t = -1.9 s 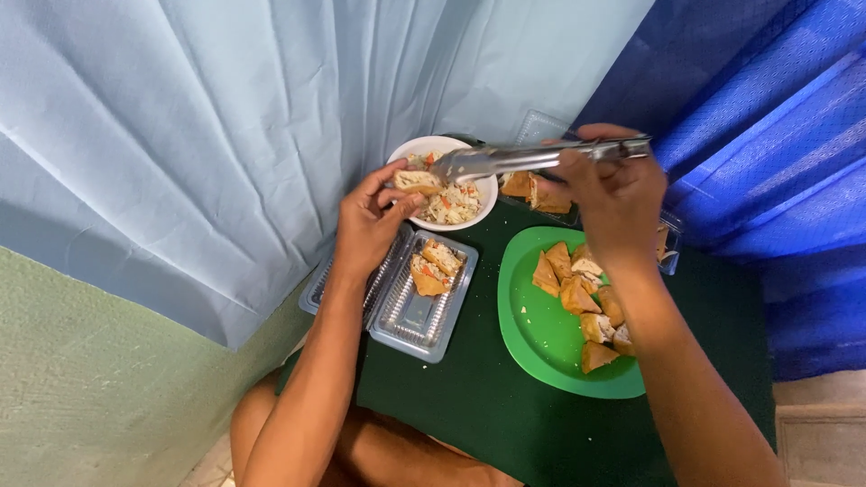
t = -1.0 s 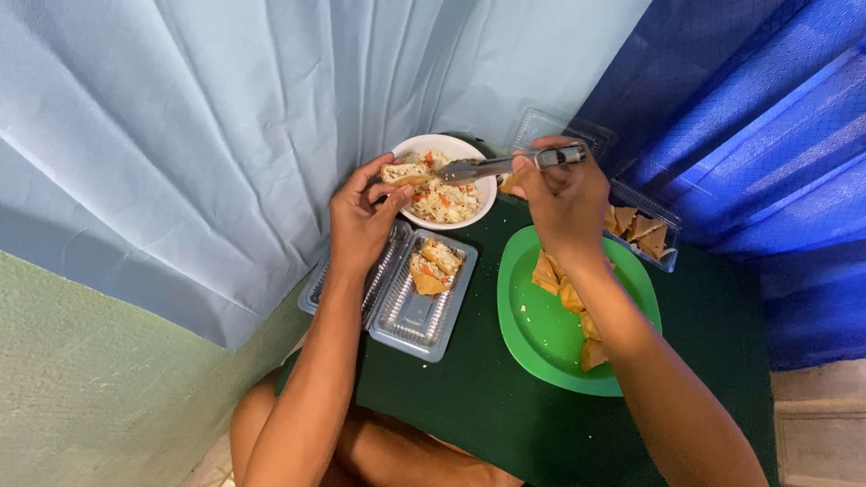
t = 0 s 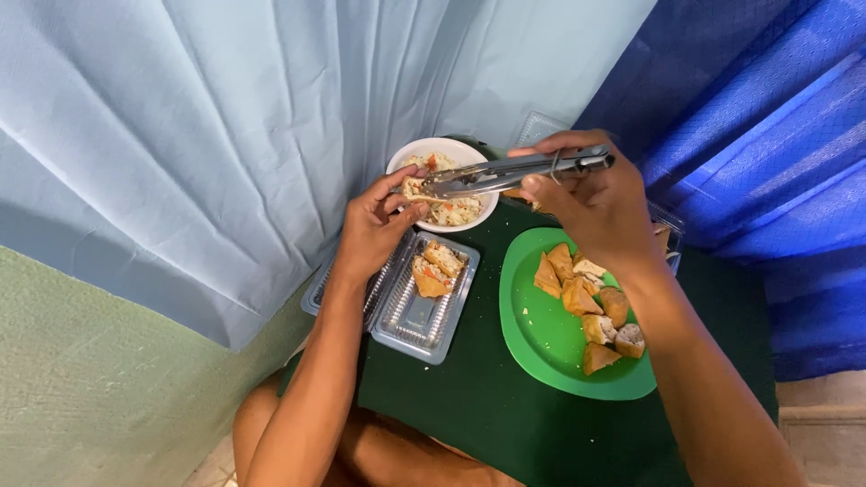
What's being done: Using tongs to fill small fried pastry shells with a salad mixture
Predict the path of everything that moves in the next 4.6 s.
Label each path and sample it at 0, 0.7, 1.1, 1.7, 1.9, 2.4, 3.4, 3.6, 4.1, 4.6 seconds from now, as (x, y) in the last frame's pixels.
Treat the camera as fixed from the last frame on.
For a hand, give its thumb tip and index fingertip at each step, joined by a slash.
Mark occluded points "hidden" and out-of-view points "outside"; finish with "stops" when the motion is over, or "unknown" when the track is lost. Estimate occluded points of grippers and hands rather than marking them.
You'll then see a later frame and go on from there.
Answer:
metal tongs: (517, 170) (491, 151) (534, 149) (501, 160) (499, 160) (534, 140) (531, 145) (538, 143) (499, 150) (504, 153)
fried triangular pastry shell: (422, 192) (403, 173) (403, 175) (403, 176) (403, 174) (410, 180) (414, 182) (405, 174) stops
left hand: (428, 208)/(415, 165) (406, 191)/(385, 162) (408, 192)/(386, 163) (408, 191)/(385, 161) (408, 190)/(386, 160) (415, 194)/(391, 154) (418, 196)/(399, 157) (408, 186)/(388, 153) stops
right hand: (529, 179)/(544, 145) (500, 145)/(521, 133) (539, 146)/(558, 125) (509, 156)/(525, 143) (504, 157)/(521, 142) (550, 132)/(566, 116) (544, 146)/(562, 120) (555, 136)/(576, 122) (512, 142)/(526, 141) (519, 141)/(533, 141)

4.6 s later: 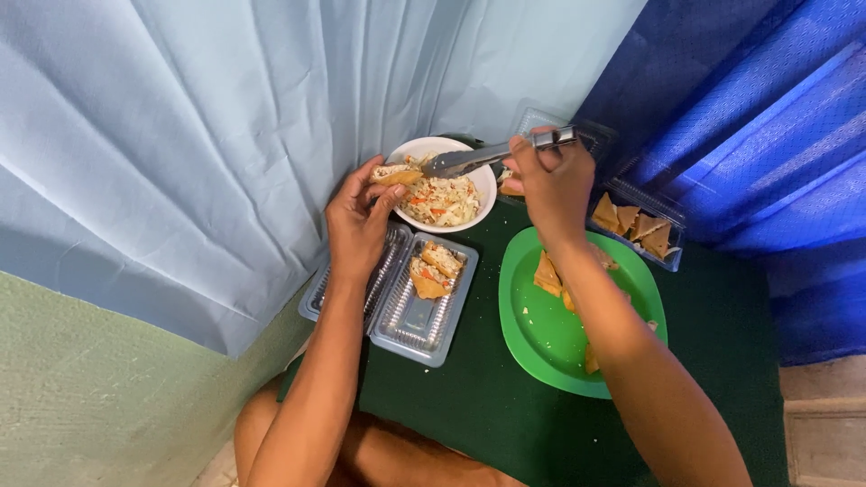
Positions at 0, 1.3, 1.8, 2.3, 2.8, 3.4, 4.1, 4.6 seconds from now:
metal tongs: (498, 152) (495, 157) (530, 139) (506, 151) (500, 162) (525, 146) (510, 166) (507, 169)
fried triangular pastry shell: (396, 176) (398, 175) (400, 178) (413, 187) (416, 188) (415, 186) stops
left hand: (400, 188)/(379, 159) (399, 187)/(377, 156) (404, 190)/(380, 155) (419, 204)/(398, 160) (426, 210)/(407, 164) (422, 206)/(403, 163) stops
right hand: (513, 139)/(528, 139) (509, 146)/(524, 143) (551, 131)/(564, 115) (516, 157)/(528, 127) (502, 178)/(514, 143) (535, 152)/(554, 118) (536, 153)/(544, 146) (540, 156)/(548, 151)

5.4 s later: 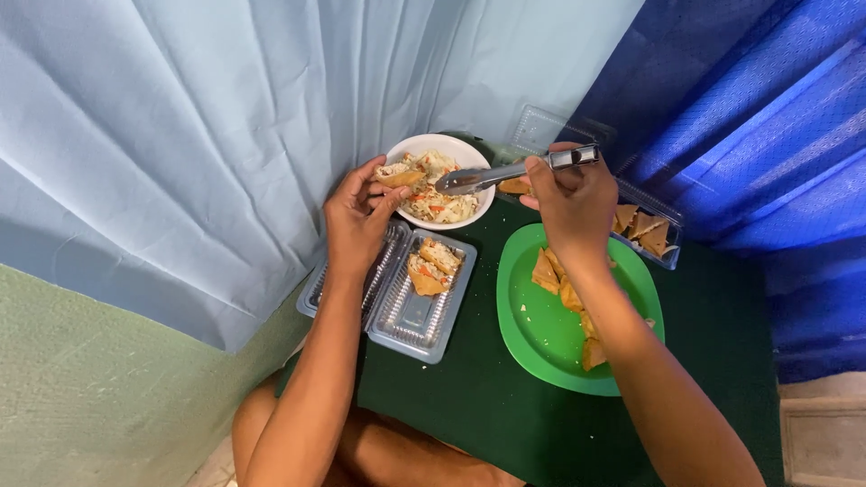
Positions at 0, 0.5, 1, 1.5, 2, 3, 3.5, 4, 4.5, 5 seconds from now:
metal tongs: (517, 169) (540, 151) (516, 147) (520, 158) (513, 159) (475, 167) (500, 151) (508, 139) (476, 169) (487, 142)
right hand: (531, 160)/(547, 148) (565, 142)/(577, 133) (540, 142)/(553, 125) (528, 166)/(553, 125) (538, 146)/(546, 136) (474, 165)/(493, 153) (508, 140)/(524, 138) (512, 124)/(533, 116) (491, 153)/(503, 165) (491, 138)/(512, 122)

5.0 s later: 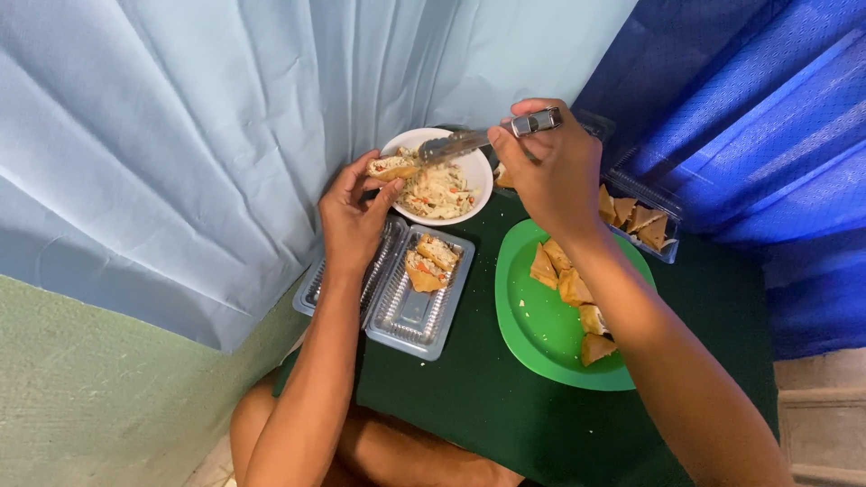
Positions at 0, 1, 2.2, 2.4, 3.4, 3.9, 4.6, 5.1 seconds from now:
metal tongs: (487, 137) (475, 170) (513, 179) (514, 188) (516, 189) (510, 183) (497, 189) (500, 187)
right hand: (490, 132)/(512, 116) (472, 167)/(484, 146) (526, 182)/(545, 173) (530, 188)/(550, 179) (529, 198)/(546, 194) (523, 188)/(539, 184) (535, 203)/(547, 190) (539, 199)/(555, 185)

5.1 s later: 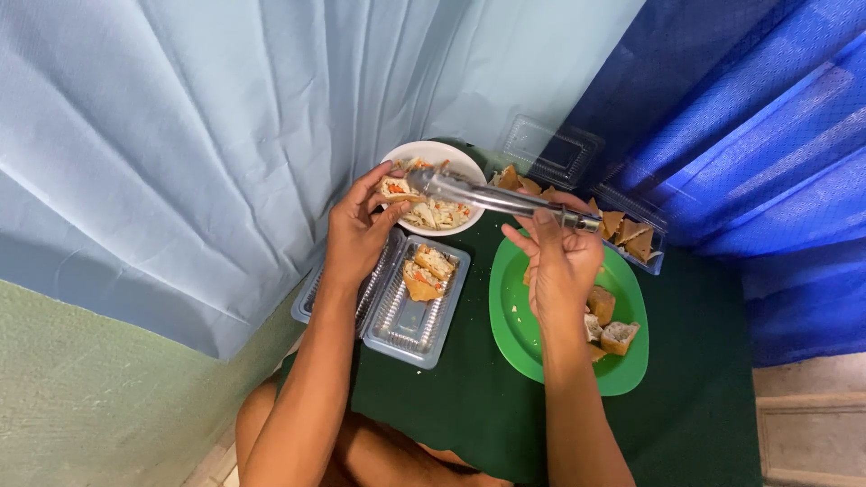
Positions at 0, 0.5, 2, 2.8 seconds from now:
metal tongs: (501, 200) (504, 204) (518, 192) (508, 204)

